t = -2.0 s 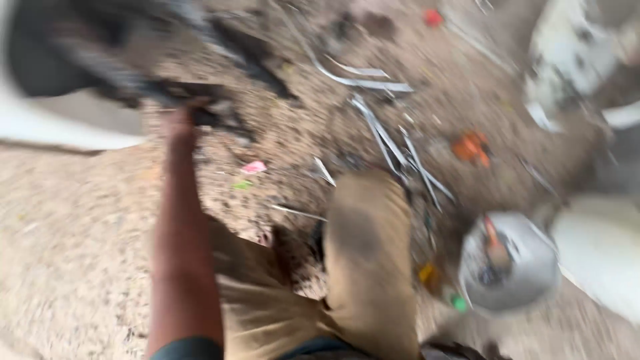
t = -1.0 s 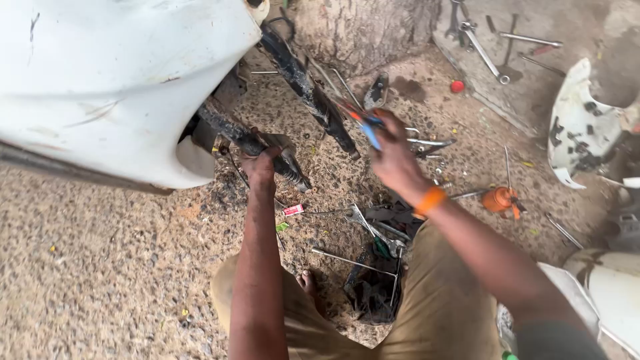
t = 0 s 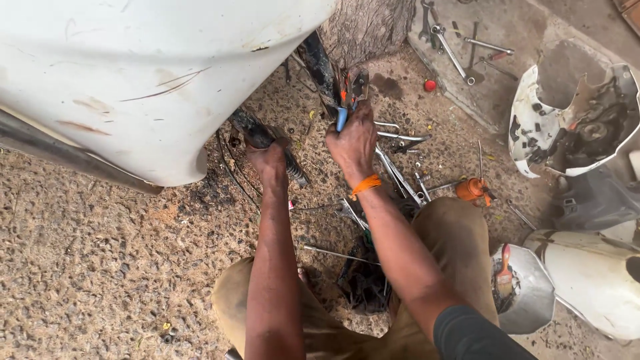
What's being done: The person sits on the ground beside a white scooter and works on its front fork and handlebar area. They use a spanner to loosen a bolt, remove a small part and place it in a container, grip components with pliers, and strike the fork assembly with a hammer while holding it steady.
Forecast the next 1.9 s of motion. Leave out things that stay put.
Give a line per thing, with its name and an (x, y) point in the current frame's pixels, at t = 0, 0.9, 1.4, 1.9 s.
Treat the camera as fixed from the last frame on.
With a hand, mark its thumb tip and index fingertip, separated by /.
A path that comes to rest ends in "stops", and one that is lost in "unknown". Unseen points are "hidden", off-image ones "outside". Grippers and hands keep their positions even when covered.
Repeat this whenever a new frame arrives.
blue-handled pliers: (344, 106) (334, 187) (331, 217) (331, 217)
black scooter front fork: (288, 105) (283, 102) (277, 113) (257, 107)
left hand: (286, 140)/(267, 127) (290, 140)/(272, 123) (279, 140)/(258, 123) (275, 145)/(261, 139)
right hand: (339, 127)/(356, 107) (340, 249)/(346, 257) (366, 271)/(365, 267) (355, 274)/(357, 271)

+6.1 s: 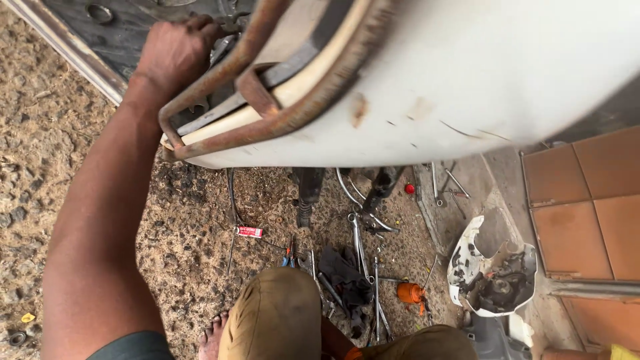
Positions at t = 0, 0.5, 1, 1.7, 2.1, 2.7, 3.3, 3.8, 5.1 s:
steel combination pliers: hidden hidden hidden (345, 210) (361, 175) (360, 157) (344, 162) (356, 169) (358, 173)
black scooter front fork: (343, 184) (343, 184) (343, 184) (343, 184) (343, 184) (343, 184) (343, 184) (343, 184) (333, 139)
left hand: (200, 43)/(213, 34) (195, 37)/(203, 1) unknown

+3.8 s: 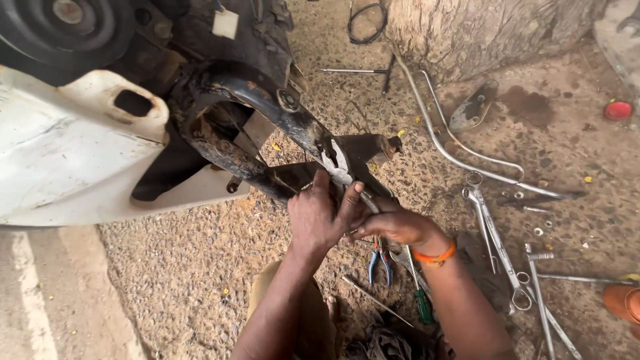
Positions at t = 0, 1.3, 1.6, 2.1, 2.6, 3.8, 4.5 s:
steel combination pliers: (344, 174) (367, 173) (376, 186) (375, 212) (372, 214) (365, 189) (352, 115)
black scooter front fork: (270, 143) (278, 155) (278, 147) (281, 151) (281, 151) (279, 146) (279, 142)
left hand: (357, 186)/(333, 189) (262, 187)/(219, 179) (256, 182)/(216, 176) (245, 176)/(235, 162) (238, 198)/(228, 190) (293, 192)/(254, 181) (289, 195)/(265, 183)
right hand: (359, 228)/(342, 219) (365, 197)/(361, 186) (365, 210)/(367, 192) (372, 231)/(367, 225) (372, 236)/(372, 234) (379, 228)/(376, 201) (368, 158)/(374, 136)

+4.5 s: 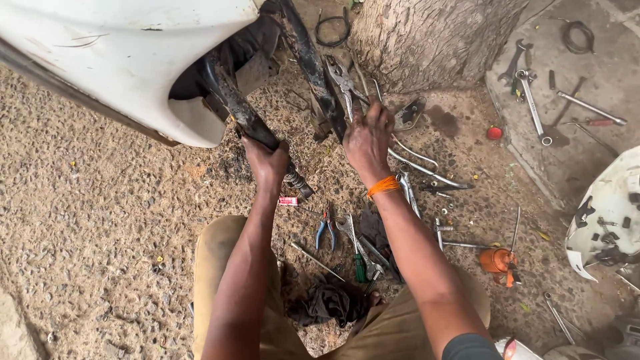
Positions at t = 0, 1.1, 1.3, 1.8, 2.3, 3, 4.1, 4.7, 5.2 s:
steel combination pliers: (347, 88) (353, 95) (352, 92) (345, 94) (353, 92) (348, 91) (375, 87) (335, 154) (327, 148)
black scooter front fork: (283, 98) (281, 100) (277, 99) (276, 98) (283, 95) (278, 95) (288, 103) (275, 116) (270, 117)
left hand: (283, 148)/(262, 134) (277, 150)/(259, 132) (276, 148)/(254, 129) (282, 145)/(258, 128) (287, 144)/(261, 127) (284, 145)/(259, 127) (312, 148)/(265, 136) (325, 152)/(271, 131) (320, 156)/(276, 132)
right hand: (353, 126)/(361, 108) (355, 115)/(373, 90) (355, 114)/(374, 87) (355, 110)/(365, 88) (353, 110)/(371, 78) (357, 111)/(360, 91) (367, 124)/(373, 118) (347, 189)/(336, 166) (339, 179)/(332, 150)

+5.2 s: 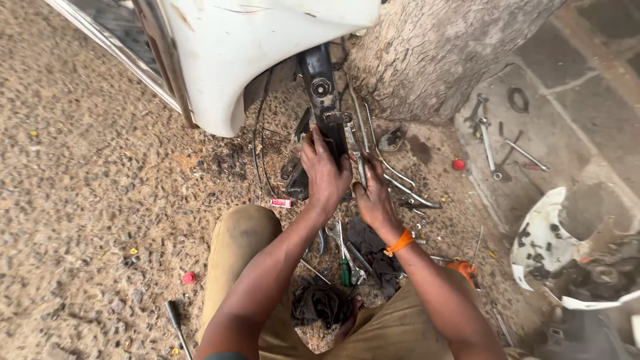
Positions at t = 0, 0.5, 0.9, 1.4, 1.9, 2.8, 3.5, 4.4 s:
steel combination pliers: (355, 153) (354, 139) (347, 140) (349, 138) (351, 142) (352, 153) (354, 158) (361, 149)
left hand: (346, 159)/(309, 127) (359, 155)/(348, 144) (354, 153)/(347, 147) (353, 150)/(346, 143) (368, 161)/(360, 160) (336, 137)/(327, 114) (351, 143)/(322, 111) (360, 145)/(319, 107)
right hand: (361, 185)/(359, 155) (345, 172)/(360, 150) (344, 174)/(357, 147) (346, 170)/(361, 147) (352, 159)/(356, 150) (359, 168)/(364, 141) (344, 190)/(358, 157) (349, 181)/(359, 159)

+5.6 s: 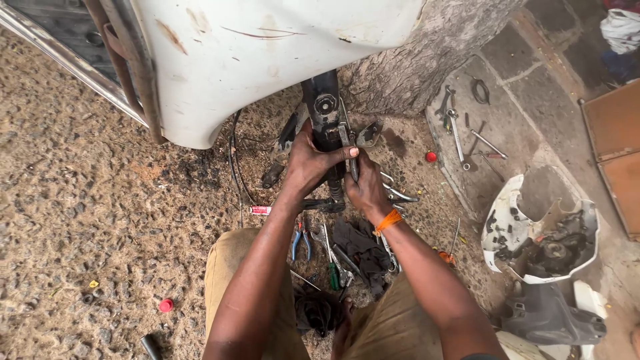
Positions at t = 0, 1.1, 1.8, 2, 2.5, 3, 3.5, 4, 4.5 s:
steel combination pliers: (348, 150) (344, 156) (338, 171) (341, 177) (344, 206) (330, 210) (348, 158) (373, 151) (349, 175)
black scooter front fork: (326, 124) (321, 122) (318, 118) (315, 116) (318, 118) (319, 122) (318, 121) (313, 129) (313, 123)
left hand: (355, 153)/(333, 119) (348, 152)/(328, 127) (343, 160)/(326, 126) (322, 136)/(309, 123) (313, 132)/(305, 121) (307, 132)/(319, 133) (308, 132)/(320, 131) (295, 135)/(305, 132) (341, 153)/(313, 128)
right hand: (351, 169)/(351, 157) (344, 182)/(350, 163) (340, 203)/(338, 191) (338, 207)/(340, 205) (349, 211)/(360, 191) (339, 214)/(343, 190) (346, 180)/(342, 181) (372, 167)/(365, 173) (339, 202)/(339, 196)

